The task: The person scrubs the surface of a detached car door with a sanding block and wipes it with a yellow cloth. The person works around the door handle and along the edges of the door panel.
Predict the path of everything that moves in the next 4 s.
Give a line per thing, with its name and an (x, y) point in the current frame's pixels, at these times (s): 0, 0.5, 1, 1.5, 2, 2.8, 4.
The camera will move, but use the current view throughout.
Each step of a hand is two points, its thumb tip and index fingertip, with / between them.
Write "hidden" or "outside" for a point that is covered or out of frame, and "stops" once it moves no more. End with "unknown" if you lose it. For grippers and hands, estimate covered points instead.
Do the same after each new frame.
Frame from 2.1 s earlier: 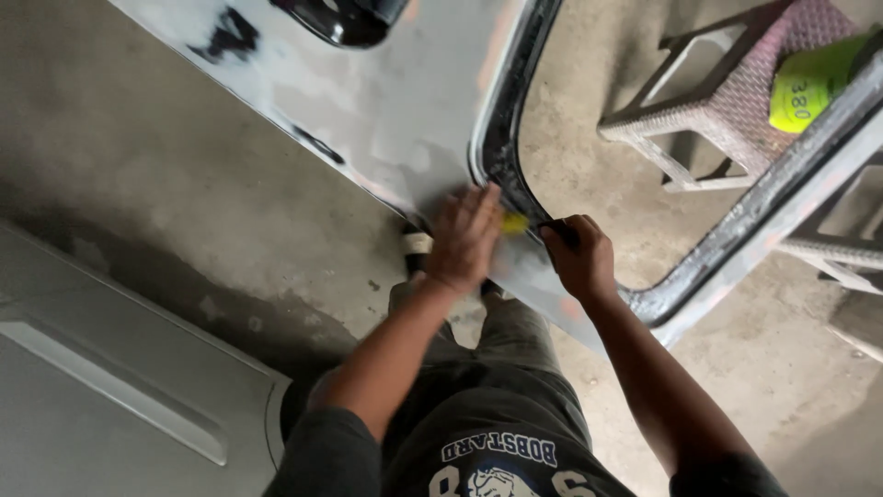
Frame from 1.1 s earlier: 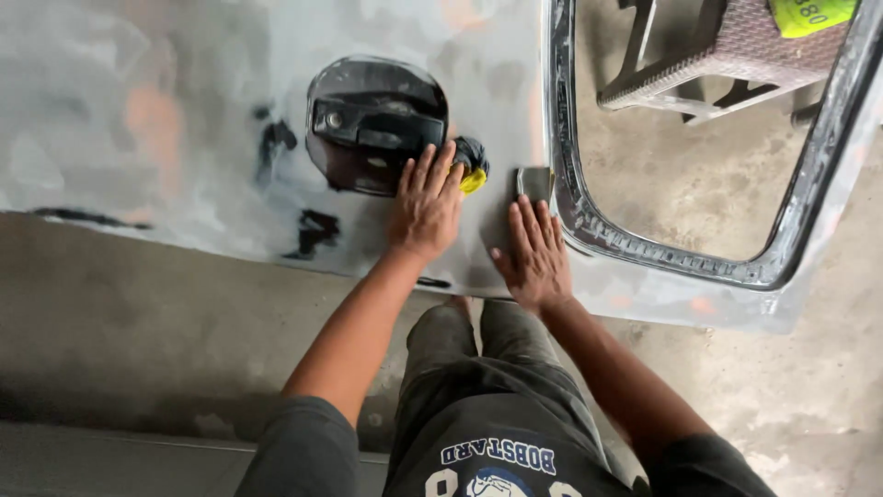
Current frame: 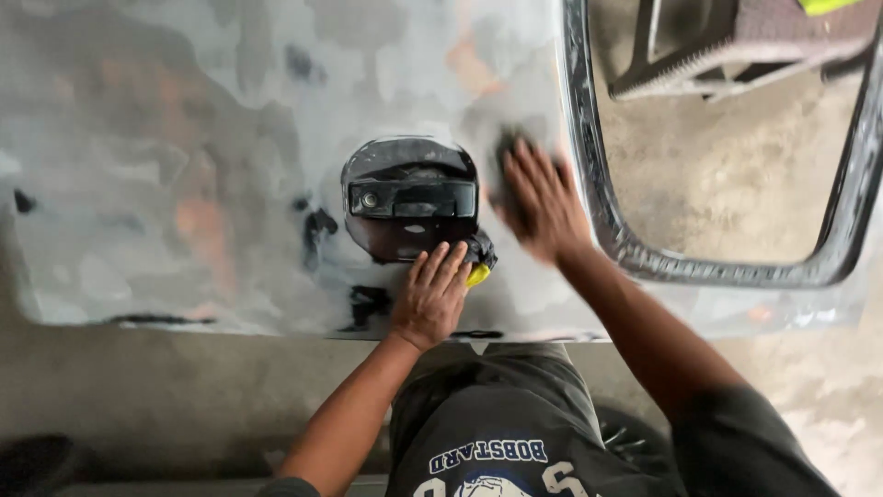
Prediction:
dark sandpaper-wrapped sanding block: (516, 152) (537, 101) (532, 151) (555, 243) (609, 267) (455, 270) (512, 242)
yellow and black cloth: (476, 258) (471, 259) (469, 260) (463, 251) (458, 236) (301, 256) (303, 244)
left hand: (466, 292)/(468, 263) (460, 290)/(462, 260) (460, 286)/(460, 258) (462, 277)/(453, 249) (466, 263)/(456, 235) (323, 275)/(298, 253) (321, 273)/(307, 244)
right hand: (497, 208)/(510, 155) (504, 162)/(526, 110) (518, 198)/(527, 150) (546, 283)/(551, 241) (588, 307)/(605, 265) (438, 323)/(444, 270) (467, 264)/(514, 230)

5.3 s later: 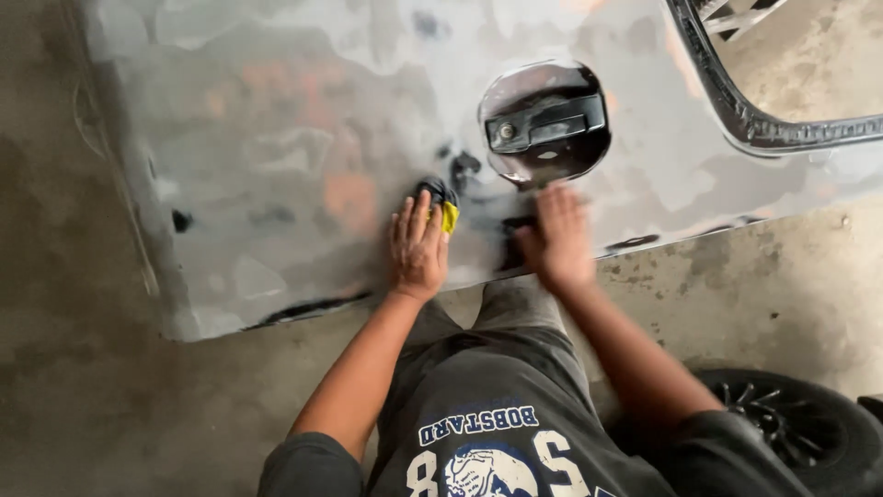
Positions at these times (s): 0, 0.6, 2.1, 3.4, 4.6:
dark sandpaper-wrapped sanding block: (555, 196) (528, 175) (490, 187) (408, 73) (376, 174)
yellow and black cloth: (437, 206) (467, 221) (553, 156) (555, 162) outside
left hand: (442, 233)/(434, 205) (477, 233)/(460, 202) (503, 233)/(495, 193) (428, 106)/(411, 73) (398, 207)/(379, 177)
right hand: (521, 231)/(545, 189) (545, 188)/(540, 174) (538, 180)/(549, 131) (537, 186)/(542, 149) (591, 6)/outside

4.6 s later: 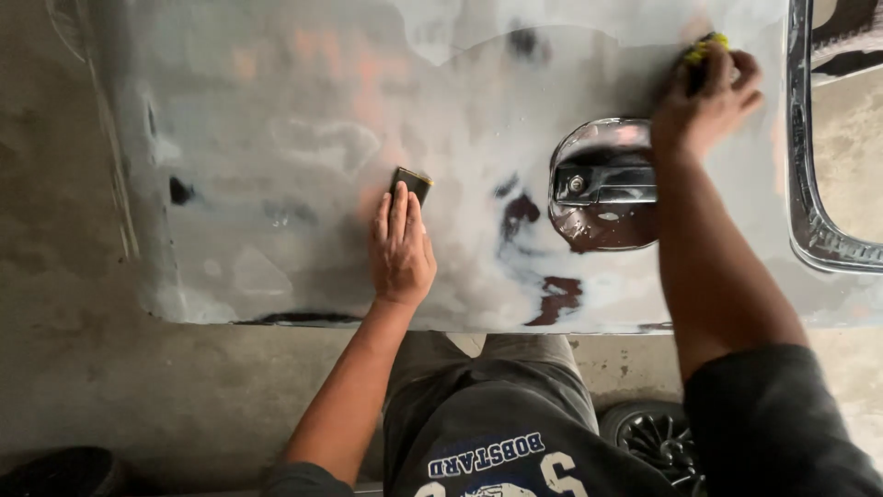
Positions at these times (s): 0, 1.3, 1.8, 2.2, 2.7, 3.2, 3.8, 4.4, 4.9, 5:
dark sandpaper-wrapped sanding block: (408, 189) (499, 78) (540, 95) (553, 72) (562, 84) (553, 88) (554, 71) (545, 88) (594, 156) (547, 91)
yellow and black cloth: (704, 59) (661, 147) (664, 148) stops
left hand: (423, 231)/(411, 193) (511, 127)/(502, 86) (539, 135)/(547, 98) (549, 117)/(554, 79) (564, 137)/(559, 77) (555, 132)/(579, 91) (556, 116)/(571, 102) (546, 139)/(562, 110) (576, 190)/(604, 170) (542, 131)/(554, 113)
right hand: (685, 69)/(708, 51) (644, 165)/(659, 141) (644, 166)/(662, 139) (647, 168)/(665, 140) stops

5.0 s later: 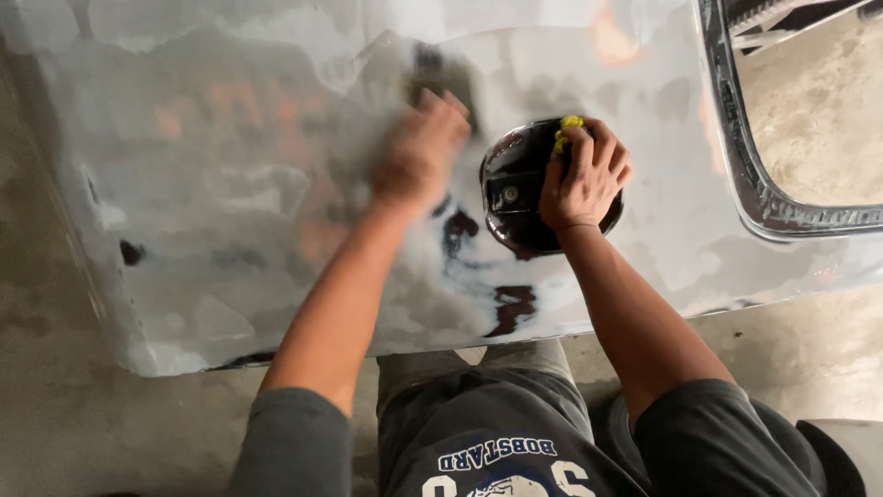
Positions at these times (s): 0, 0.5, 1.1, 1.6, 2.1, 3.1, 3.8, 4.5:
dark sandpaper-wrapped sanding block: (441, 97) (357, 101) (496, 185) (448, 132) (371, 144) (337, 224) (372, 189) (503, 233)
yellow and black cloth: (568, 137) (568, 139) (570, 138) (570, 136) (567, 133) (488, 64) (554, 245) (581, 227)
left hand: (444, 135)/(454, 117) (398, 145)/(396, 108) (476, 204)/(492, 184) (456, 161)/(459, 136) (396, 181)/(392, 153) (360, 259)/(351, 230) (390, 221)/(387, 188) (481, 267)/(508, 249)
right hand: (556, 161)/(564, 131) (557, 158)/(565, 130) (557, 157)/(567, 129) (556, 158)/(566, 130) (552, 151)/(563, 125) (490, 84)/(492, 50) (554, 263)/(557, 239) (578, 247)/(586, 220)

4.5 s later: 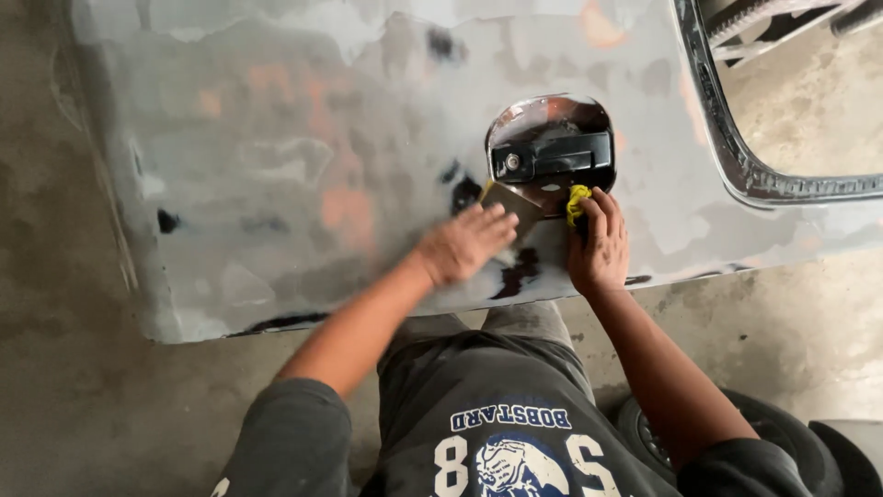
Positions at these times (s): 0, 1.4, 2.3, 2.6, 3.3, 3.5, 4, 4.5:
dark sandpaper-wrapped sanding block: (506, 214) (483, 231) (478, 269) (381, 246) (488, 250) (399, 214) (399, 235) (402, 231)
yellow and black cloth: (579, 208) (549, 216) (616, 202) (497, 220) (636, 217) (603, 229) (682, 180) (534, 255)
left hand: (486, 248)/(511, 229) (483, 262)/(496, 236) (470, 300)/(483, 277) (407, 274)/(397, 244) (483, 282)/(499, 257) (430, 230)/(424, 207) (441, 252)/(424, 230) (429, 247)/(420, 223)
right hand: (577, 229)/(584, 200) (553, 244)/(551, 208) (608, 224)/(618, 193) (513, 239)/(506, 212) (631, 238)/(637, 208) (614, 253)/(604, 222) (665, 197)/(685, 170) (542, 293)/(524, 257)

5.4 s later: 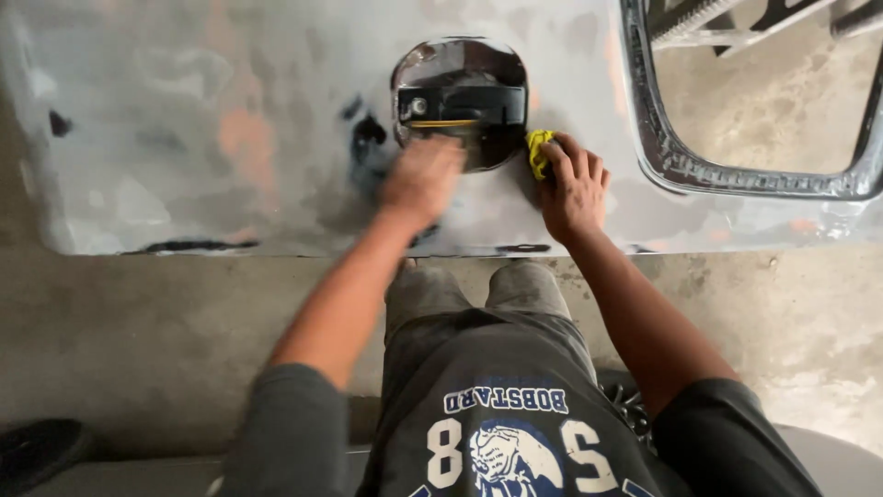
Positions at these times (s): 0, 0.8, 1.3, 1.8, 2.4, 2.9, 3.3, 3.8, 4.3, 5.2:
dark sandpaper-wrapped sanding block: (444, 145) (477, 144) (488, 151) (502, 152) (459, 157) (460, 159) (450, 166) (436, 164) (461, 160) (479, 157)
left hand: (458, 168)/(462, 152) (495, 175)/(494, 148) (498, 183)/(504, 158) (492, 184)/(504, 156) (456, 185)/(463, 157) (461, 188)/(466, 162) (443, 198)/(443, 150) (442, 175)/(441, 152) (457, 174)/(465, 148) (488, 178)/(494, 148)

